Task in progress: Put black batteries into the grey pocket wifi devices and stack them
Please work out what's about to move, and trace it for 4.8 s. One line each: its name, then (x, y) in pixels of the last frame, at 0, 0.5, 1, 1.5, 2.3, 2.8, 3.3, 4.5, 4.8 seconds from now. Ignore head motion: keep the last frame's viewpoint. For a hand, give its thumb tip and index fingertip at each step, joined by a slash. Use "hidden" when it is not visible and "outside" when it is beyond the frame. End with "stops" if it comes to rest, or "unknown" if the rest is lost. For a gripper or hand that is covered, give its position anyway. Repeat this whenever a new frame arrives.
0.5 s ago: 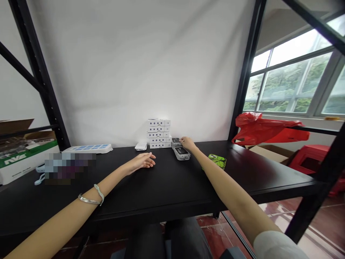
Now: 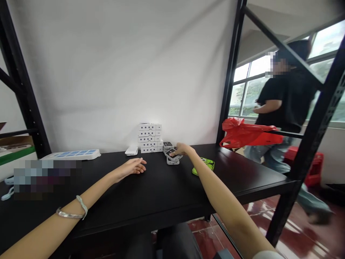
grey pocket wifi device: (172, 155) (148, 167) (150, 169) (153, 172) (146, 167) (146, 167) (148, 160) (146, 159) (146, 159)
black battery: (172, 153) (147, 164) (150, 167) (152, 170) (160, 158) (158, 155) (160, 156) hidden hidden
grey pocket wifi device: (173, 160) (173, 160) (173, 160) (173, 160) (173, 160) (173, 160) (173, 161) (148, 177) (150, 176)
black battery: hidden (173, 157) (173, 157) (173, 157) hidden hidden (174, 158) (148, 170) (150, 170)
left hand: (146, 162)/(148, 162) (146, 163)/(146, 158) (148, 163)/(148, 159) (151, 165)/(151, 161) (144, 163)/(144, 158) (144, 164)/(145, 159) (147, 157)/(147, 152) (151, 170)/(151, 161) (151, 169)/(150, 160)
right hand: (172, 152)/(174, 151) (148, 163)/(149, 162) unknown

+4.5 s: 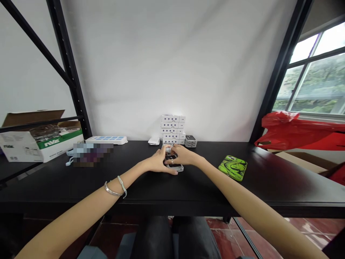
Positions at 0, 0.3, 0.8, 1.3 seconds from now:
black battery: (171, 159) (172, 159) (175, 158) (180, 147)
right hand: (166, 163)/(171, 157) (167, 157)/(169, 155) (173, 162)/(169, 147) (179, 142)/(179, 141)

